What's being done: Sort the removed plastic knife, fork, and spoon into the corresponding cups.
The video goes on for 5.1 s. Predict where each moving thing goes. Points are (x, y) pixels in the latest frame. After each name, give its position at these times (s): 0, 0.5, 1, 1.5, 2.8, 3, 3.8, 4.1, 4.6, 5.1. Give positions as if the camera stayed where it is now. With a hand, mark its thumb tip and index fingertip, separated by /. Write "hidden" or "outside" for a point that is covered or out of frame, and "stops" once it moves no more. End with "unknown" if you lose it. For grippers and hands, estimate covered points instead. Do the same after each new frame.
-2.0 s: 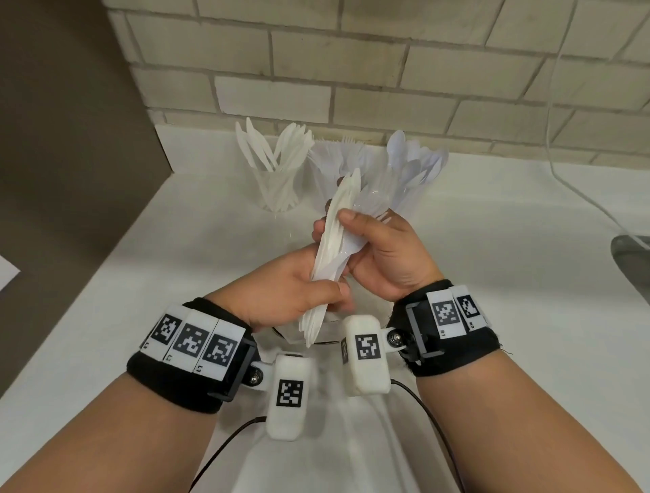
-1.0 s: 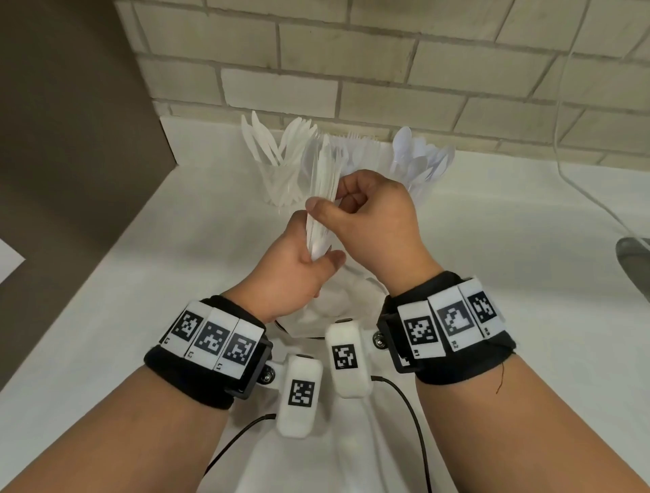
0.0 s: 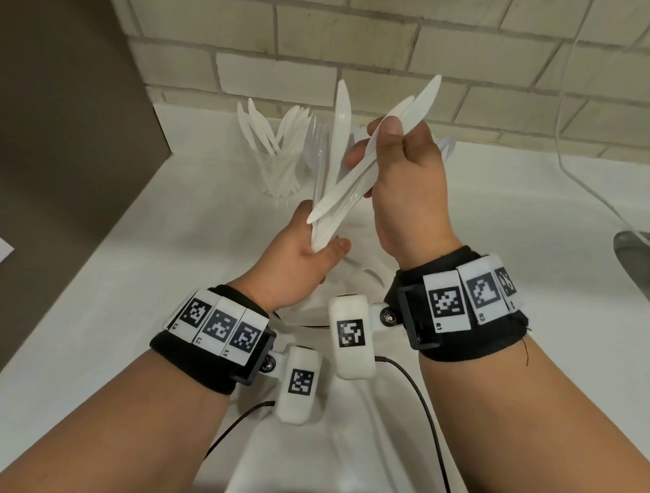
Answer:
bunch of white plastic knives: (364, 168) (347, 168) (468, 98) (354, 173) (344, 181) (349, 181) (419, 72) (354, 52) (280, 97) (262, 134)
bunch of plastic forks: (317, 188) (301, 183) (316, 199) (303, 189) (299, 187) (297, 192) (297, 201) (247, 178) (212, 165) (224, 164)
bunch of plastic spoons: (321, 193) (320, 199) (319, 204) (310, 194) (306, 192) (301, 197) (303, 206) (250, 181) (216, 164) (229, 161)
left hand: (346, 237)/(334, 216) (341, 231)/(331, 197) (336, 237)/(326, 226) (332, 231)/(319, 214) (326, 225)/(314, 204) (329, 226)/(316, 210) (319, 223)/(312, 226) (265, 190)/(271, 199) (230, 167)/(236, 184) (242, 170)/(247, 187)
right hand: (392, 122)/(370, 133) (344, 153)/(336, 149) (510, 55)/(480, 44) (305, 186)/(335, 192) (295, 187)/(322, 188) (310, 186)/(321, 195) (418, 56)/(406, 63) (353, 33)/(345, 36) (263, 80)/(274, 76) (249, 105)/(269, 84)

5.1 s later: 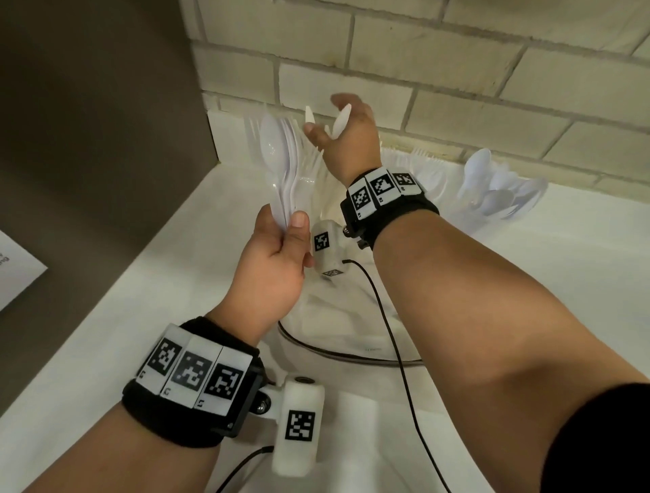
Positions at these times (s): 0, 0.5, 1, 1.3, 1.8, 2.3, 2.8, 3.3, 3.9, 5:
bunch of plastic forks: (277, 193) (284, 193) (395, 236) (437, 252) (451, 249) (450, 267) (543, 189) (435, 214) stops
bunch of plastic spoons: (284, 195) (291, 197) (375, 243) (373, 261) (392, 277) (367, 264) (342, 243) (341, 222) (369, 233) (432, 286)
left hand: (298, 207)/(301, 226) (306, 207)/(310, 226) (392, 256)/(392, 262) (381, 261)/(392, 268) (399, 279)/(394, 328) (383, 258)/(394, 276) (356, 239)/(366, 264) (334, 222)/(351, 250) (357, 229)/(377, 252) (408, 269)/(421, 274)
right hand: (310, 124)/(334, 101) (360, 67)/(349, 71) (400, 216)/(405, 240) (457, 222)/(449, 227) (426, 214)/(405, 211) (424, 232)/(414, 222) (540, 152)/(531, 133) (430, 139)/(438, 121) (454, 121)/(437, 140) (455, 241)/(443, 242)

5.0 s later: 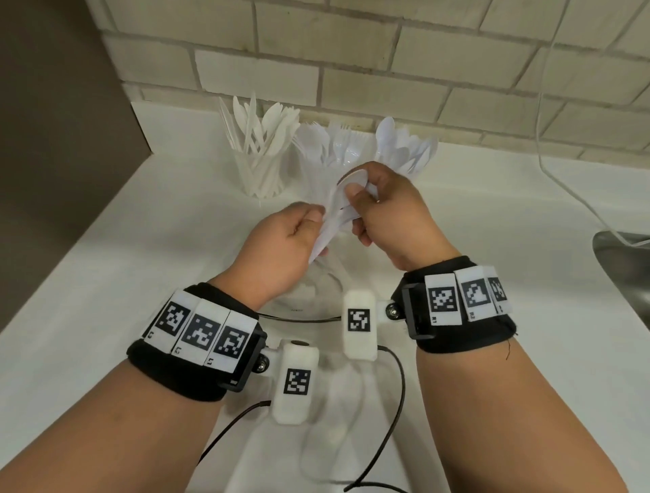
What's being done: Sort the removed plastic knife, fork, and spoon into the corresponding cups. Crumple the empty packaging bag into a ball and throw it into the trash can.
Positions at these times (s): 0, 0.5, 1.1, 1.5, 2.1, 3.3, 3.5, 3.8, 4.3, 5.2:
bunch of plastic spoons: (333, 219) (415, 105) (385, 165) stops
translucent plastic zip bag: (315, 290) (315, 290) (315, 290) (315, 290) (300, 267) (302, 263) (304, 264) (304, 251) (310, 260) (311, 229)
left hand: (315, 210)/(330, 216) (290, 316)/(302, 262) (290, 324)/(298, 268) (285, 321)/(287, 264) (294, 273)/(263, 273) (296, 255)/(283, 274) (307, 237)/(295, 243) (246, 235)/(256, 232) (293, 213)/(306, 225) (276, 276)/(258, 191)
right hand: (353, 184)/(346, 188) (459, 77)/(445, 73) (394, 134)/(399, 108) (359, 224)/(383, 216) (410, 66)/(394, 65) (322, 236)/(325, 243) (318, 249)/(318, 253) (374, 230)/(366, 242) (330, 245)/(337, 217) (384, 224)/(376, 224)

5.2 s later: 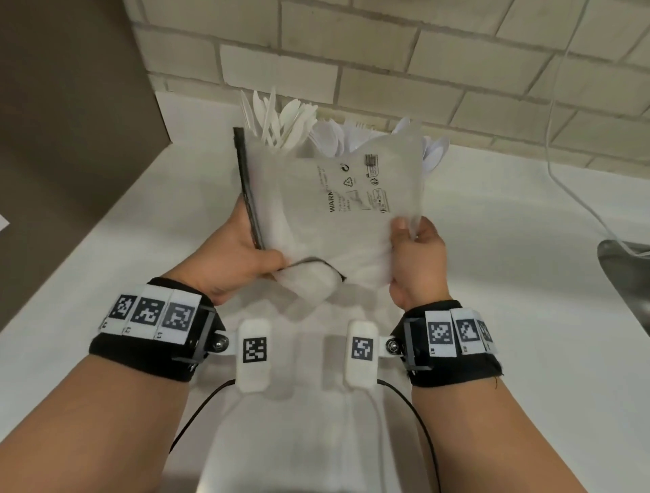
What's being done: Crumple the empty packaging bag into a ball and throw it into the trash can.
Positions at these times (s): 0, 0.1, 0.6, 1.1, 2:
translucent plastic zip bag: (330, 213) (341, 210) (329, 221) (336, 245) (312, 242)
left hand: (291, 261)/(277, 180) (279, 243)/(252, 164) (268, 211)/(272, 195) (258, 218)/(270, 230) (307, 197)/(335, 225)
right hand: (395, 218)/(388, 217) (408, 218)/(400, 218) (392, 236)/(388, 208) (407, 216)/(375, 223) (311, 283)/(301, 249)

